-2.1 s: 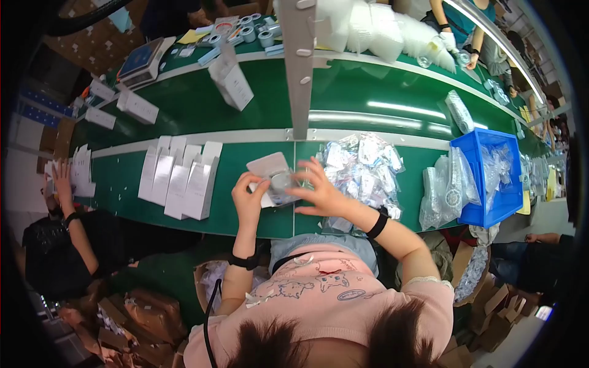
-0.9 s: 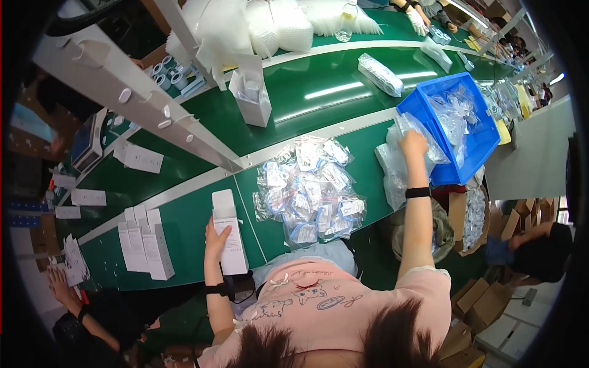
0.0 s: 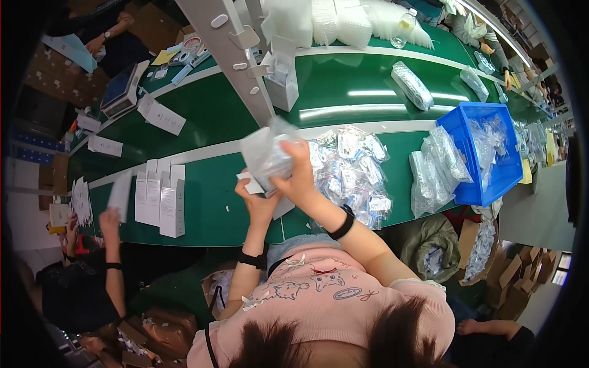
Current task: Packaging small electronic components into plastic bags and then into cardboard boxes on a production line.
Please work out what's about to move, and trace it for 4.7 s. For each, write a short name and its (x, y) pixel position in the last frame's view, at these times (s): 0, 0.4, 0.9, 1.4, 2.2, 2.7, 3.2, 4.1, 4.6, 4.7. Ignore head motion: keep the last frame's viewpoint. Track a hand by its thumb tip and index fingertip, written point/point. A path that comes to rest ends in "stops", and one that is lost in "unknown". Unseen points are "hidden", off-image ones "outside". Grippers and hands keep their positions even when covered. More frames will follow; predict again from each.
white cardboard box: (274, 196) (266, 182) (266, 180) (269, 184) (302, 84) (238, 90) stops
white cardboard box: (172, 202) (172, 202) (172, 202) (172, 202) (238, 190) (253, 188) (276, 184) (257, 180) (265, 177) (272, 176)
bubble-wrapped device: (272, 155) (276, 186) (273, 182) (271, 187) (303, 78) (280, 86) hidden hidden hidden hidden
bubble-wrapped device: (412, 86) (412, 86) (412, 86) (412, 86) (412, 86) (353, 96) (287, 129) (248, 181) (246, 187) (251, 186)
small plastic accessory bag: hidden hidden (286, 189) (276, 197) hidden hidden hidden hidden hidden hidden
small plastic accessory bag: hidden hidden hidden hidden hidden hidden hidden (312, 143) (284, 172) (275, 187)
left hand: (284, 187)/(248, 177) (282, 201)/(251, 187) (261, 189)/(254, 188) (254, 190)/(242, 179) (245, 200)/(229, 175) (260, 200)/(242, 170) (292, 183)/(264, 173) (259, 186)/(250, 187) (256, 179)/(251, 181) (259, 177)/(255, 180)
right hand: (274, 164)/(297, 134) (308, 138)/(311, 127) (296, 179)/(299, 169) (283, 206)/(273, 178) (303, 99)/(313, 64) (352, 103)/(352, 79) (300, 139)/(327, 115) (307, 149)/(310, 135) (286, 204)/(275, 190) (284, 192)/(281, 163)

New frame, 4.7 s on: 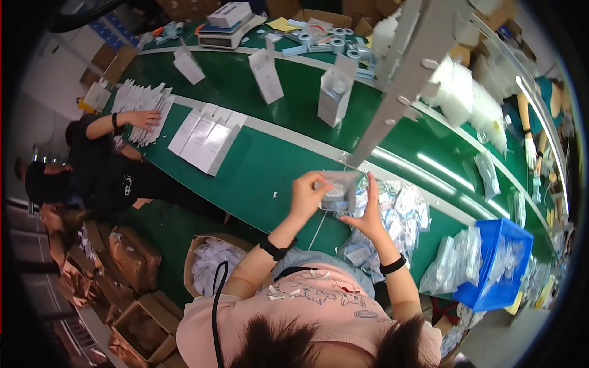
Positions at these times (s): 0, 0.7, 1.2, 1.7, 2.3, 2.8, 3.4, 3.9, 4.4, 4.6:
white cardboard box: (336, 92) (336, 92) (336, 92) (336, 92) (336, 92) (336, 92) (271, 70) (326, 36) (331, 37) (331, 37)
white cardboard box: (339, 191) hidden hidden (364, 93) (364, 93) (364, 93) (364, 93) (364, 93) (321, 76) (262, 37)
white cardboard box: (218, 146) (218, 146) (218, 146) (328, 192) (348, 200) (316, 210) (312, 196) stops
white cardboard box: (199, 139) (199, 139) (264, 182) (269, 180) stops
white cardboard box: (184, 132) (195, 136) (241, 169) (247, 166) stops
bubble-wrapped device: (337, 194) hidden hidden hidden hidden (364, 88) (364, 88) (364, 88) (320, 70) (258, 35)
bubble-wrapped device: (487, 175) (487, 175) (487, 175) (487, 175) (487, 175) (447, 148) (413, 118) stops
left hand: (330, 185)/(325, 186) (203, 135)/(183, 130) (260, 180)/(235, 164) (320, 227)/(324, 195) (345, 222)/(348, 179) (328, 206)/(318, 176) (274, 81)/(255, 69) (333, 54)/(311, 45) (326, 83)/(305, 60) (274, 44)/(246, 38)
right hand: (342, 211)/(359, 186) (428, 142)/(445, 133) (408, 127)/(427, 119) (338, 215)/(349, 198) (448, 173)/(457, 161) (448, 167)/(457, 155) (443, 191)/(454, 180) (426, 186)/(430, 178) (434, 189)/(440, 181) (433, 197)/(438, 186)

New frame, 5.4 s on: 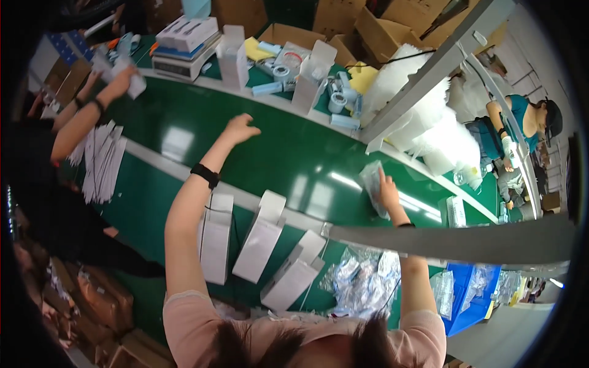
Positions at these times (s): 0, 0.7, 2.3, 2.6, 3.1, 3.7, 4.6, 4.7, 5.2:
white cardboard box: (294, 273) (294, 273) (321, 285) (336, 293) (300, 266) (280, 266) (278, 265) (276, 266) (300, 269)
bubble-wrapped device: (375, 189) (431, 309) (400, 309) (397, 300) (310, 280) (281, 275) (274, 273) (271, 273) (303, 278)
bubble-wrapped device: (456, 213) (456, 213) (456, 213) (456, 213) (401, 175) (380, 254) (396, 271) (396, 271) (404, 285)
bubble-wrapped device: (479, 249) (479, 249) (479, 249) (479, 249) (479, 249) (479, 249) (433, 269) (429, 272) (426, 276)
left hand: (260, 131)/(250, 119) (276, 223)/(270, 192) (326, 291)/(322, 258) (341, 297)/(329, 278) (307, 280)/(283, 270) (288, 279)/(260, 267) (280, 278)/(255, 266) (280, 278)/(254, 265) (306, 283)/(284, 272)
right hand: (373, 196)/(381, 168) (434, 291)/(454, 268) (404, 291)/(401, 270) (392, 279)/(408, 269) (409, 221)/(424, 210) (401, 276)/(412, 261) (416, 282)/(424, 271) (412, 281)/(422, 268) (397, 261)/(406, 250)

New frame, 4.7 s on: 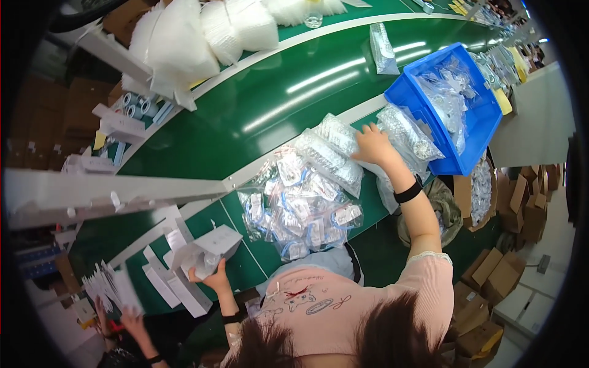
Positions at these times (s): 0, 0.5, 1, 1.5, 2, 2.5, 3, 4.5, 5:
white cardboard box: (208, 253) (215, 243) (215, 243) (213, 239) (216, 238) (157, 218) (158, 232) stops
white cardboard box: (177, 230) (177, 230) (177, 230) (177, 230) (177, 230) (203, 279) (211, 252) (216, 230) (213, 238)
bubble-wrapped device: (204, 262) (221, 248) (224, 243) (222, 240) (220, 237) (159, 218) (153, 236) stops
bubble-wrapped device: (329, 162) (342, 169) (337, 166) stops
bubble-wrapped device: (342, 138) (359, 141) stops
bubble-wrapped device: (383, 49) (383, 49) (383, 49) (383, 49) (383, 49) (383, 49) (383, 49) (213, 246) (205, 251)
small plastic accessory bag: hidden hidden (299, 158) (215, 259) (229, 244) hidden hidden hidden hidden
left hand: (222, 258)/(192, 265) (236, 248)/(203, 256) (224, 250)/(213, 250) (210, 243)/(205, 246) (178, 240)/(170, 234) (195, 276)/(180, 282) (237, 267)/(197, 262) (244, 239)/(209, 239) (221, 240)/(214, 241)
right hand: (352, 156)/(354, 133) (321, 151)/(318, 135) (293, 165)/(293, 154) (226, 254)/(214, 258) (241, 246)/(216, 221) (185, 227)/(171, 195) (277, 156)/(283, 151) (263, 185)/(255, 175) (279, 164)/(275, 160)

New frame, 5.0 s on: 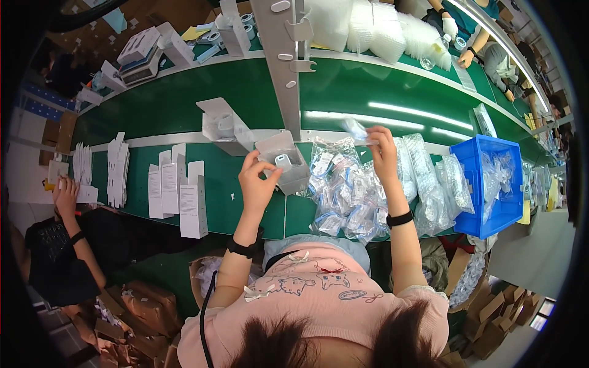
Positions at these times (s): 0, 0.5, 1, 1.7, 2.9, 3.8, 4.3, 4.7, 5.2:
white cardboard box: (225, 127) (225, 127) (226, 124) (206, 130) stops
white cardboard box: (283, 163) (283, 166) (283, 171) (234, 121) (240, 119) stops
white cardboard box: (193, 203) (193, 203) (193, 203) (243, 195) (297, 176) (286, 168) (284, 192) (283, 188) (290, 188)
bubble-wrapped device: (421, 166) (421, 166) (421, 166) (421, 166) (420, 166) (294, 178) (283, 197) (286, 194) (288, 192)
bubble-wrapped device: (284, 164) (281, 167) (281, 173) (235, 118) stops
small plastic accessory bag: (357, 131) (282, 180) (293, 182) hidden hidden hidden hidden hidden hidden
small plastic accessory bag: hidden hidden hidden hidden hidden hidden (316, 173) (283, 199) (298, 197)
left hand: (282, 172)/(274, 169) (278, 168)/(270, 166) (247, 142)/(208, 135) (250, 209)/(234, 174) (300, 191)/(281, 168) (302, 193)/(276, 185) (293, 206)/(279, 195) (280, 191)/(272, 190) (229, 187)/(207, 171)
right hand: (370, 142)/(370, 136) (299, 178)/(294, 175) (297, 194)/(298, 154) (244, 146)/(260, 112) (415, 151)/(425, 132) (295, 191)/(293, 173) (320, 167)/(323, 154) (300, 211)/(300, 205) (303, 210)/(305, 169)

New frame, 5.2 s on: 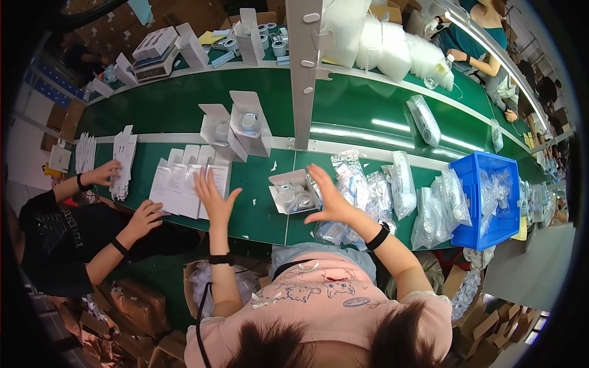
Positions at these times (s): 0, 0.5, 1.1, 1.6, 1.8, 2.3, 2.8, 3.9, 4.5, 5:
white cardboard box: (294, 192) (236, 159) (239, 169) (239, 169) (239, 169) (239, 169) (239, 169) (239, 169) (239, 169) (226, 159)
white cardboard box: (217, 184) (228, 218) (330, 195) (316, 173) (315, 172) (295, 174) (302, 181) (299, 180) (303, 182) (276, 159)
bubble-wrapped device: (293, 196) (235, 164) hidden hidden hidden hidden hidden hidden hidden hidden
bubble-wrapped device: (424, 121) (424, 121) (424, 121) (400, 109) (387, 113) (358, 135) (318, 190) hidden (302, 184) (277, 162)
small plastic accessory bag: hidden hidden hidden hidden hidden hidden (348, 170) (297, 192) (311, 195) hidden
left hand: (233, 190)/(214, 172) (232, 227)/(211, 211) (322, 240)/(300, 206) (320, 203)/(309, 164) (320, 196)/(304, 164) (313, 189)/(284, 177) (313, 203)/(290, 182) (293, 182)/(289, 180) (255, 188)/(221, 185) (249, 173)/(213, 172)
right hand: (306, 215)/(310, 175) (245, 188)/(255, 151) (332, 191)/(311, 188) (390, 117)/(398, 100) (384, 123)/(392, 100) (323, 167)/(343, 143) (342, 188)/(345, 168) (305, 208)/(300, 198) (318, 203)/(327, 167) (279, 188)/(283, 158)

